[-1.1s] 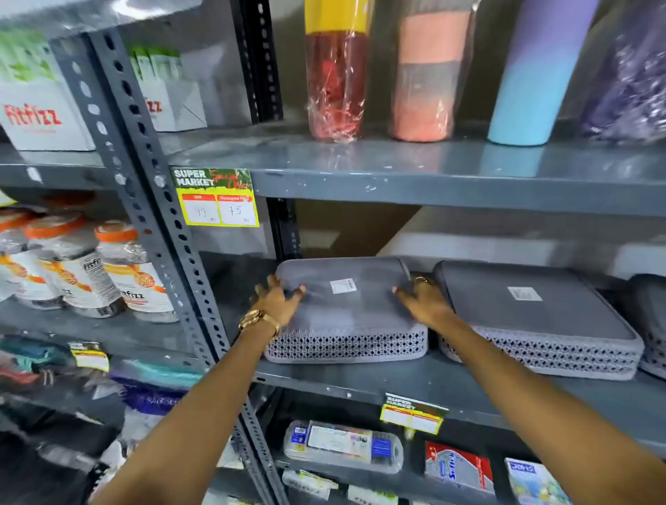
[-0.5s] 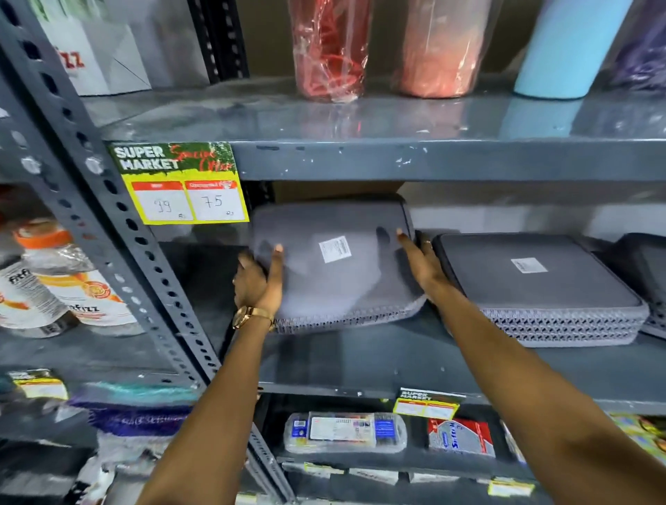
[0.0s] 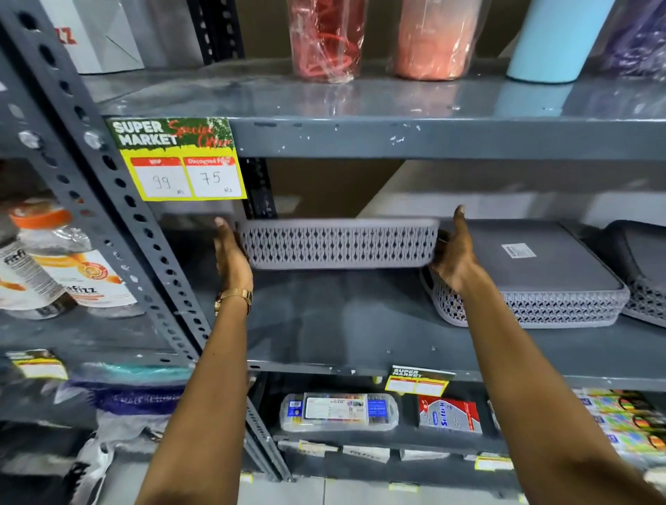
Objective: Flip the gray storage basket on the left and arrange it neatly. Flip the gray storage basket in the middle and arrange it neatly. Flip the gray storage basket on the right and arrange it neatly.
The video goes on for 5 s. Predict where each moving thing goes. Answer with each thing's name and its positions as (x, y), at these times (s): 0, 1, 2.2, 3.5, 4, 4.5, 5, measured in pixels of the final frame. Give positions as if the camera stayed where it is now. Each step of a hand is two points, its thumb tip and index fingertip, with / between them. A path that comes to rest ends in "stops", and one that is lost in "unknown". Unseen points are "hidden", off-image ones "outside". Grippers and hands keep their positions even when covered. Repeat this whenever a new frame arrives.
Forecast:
gray storage basket: (339, 244) (355, 276) outside stops
gray storage basket: (531, 273) (531, 273) (568, 240) (536, 296) (551, 299) (569, 295) (569, 295)
gray storage basket: (637, 269) (637, 269) (637, 269) (637, 269) (637, 269) outside outside
left hand: (221, 220)/(226, 228) (270, 282)/(235, 249) (463, 217)/(435, 221) (452, 313)/(444, 301) (648, 272)/(626, 257) outside/(630, 246) outside
right hand: (457, 207)/(417, 228) (396, 278)/(405, 278) outside/(656, 210) (631, 316)/(622, 293) outside outside outside

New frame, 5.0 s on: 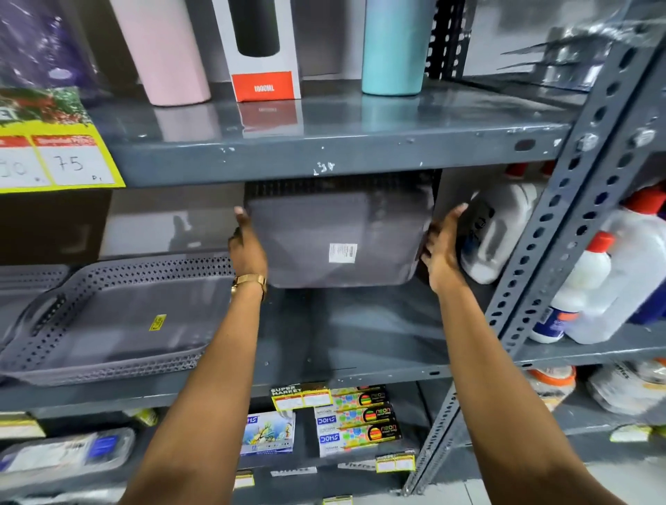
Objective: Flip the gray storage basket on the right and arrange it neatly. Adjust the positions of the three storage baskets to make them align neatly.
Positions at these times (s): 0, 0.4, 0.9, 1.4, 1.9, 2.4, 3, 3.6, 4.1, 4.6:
gray storage basket: (23, 292) (23, 292) (23, 292) (23, 292) outside outside outside outside outside outside
gray storage basket: (127, 318) (127, 318) (127, 318) (127, 316) (140, 316) (141, 312) (142, 298) (128, 323) stops
gray storage basket: (339, 231) (335, 278) (335, 294) (344, 293) (373, 289) (377, 292) (372, 279) (377, 294) (383, 304) (385, 302)
left hand: (237, 207)/(265, 222) (255, 255)/(254, 271) (259, 320)/(247, 302) (206, 309)/(193, 292) (42, 342)/outside (41, 337)/(40, 331) (41, 321)/(49, 304) (16, 351)/(23, 336) (22, 349)/(27, 330) (24, 349)/(24, 336)
right hand: (463, 203)/(428, 217) (424, 240)/(421, 256) (419, 293)/(425, 283) (322, 300)/(347, 288) (202, 306)/(239, 312) (233, 313)/(246, 306) (233, 300)/(246, 296) (228, 320)/(243, 320) (226, 324)/(243, 326) (227, 325)/(248, 327)

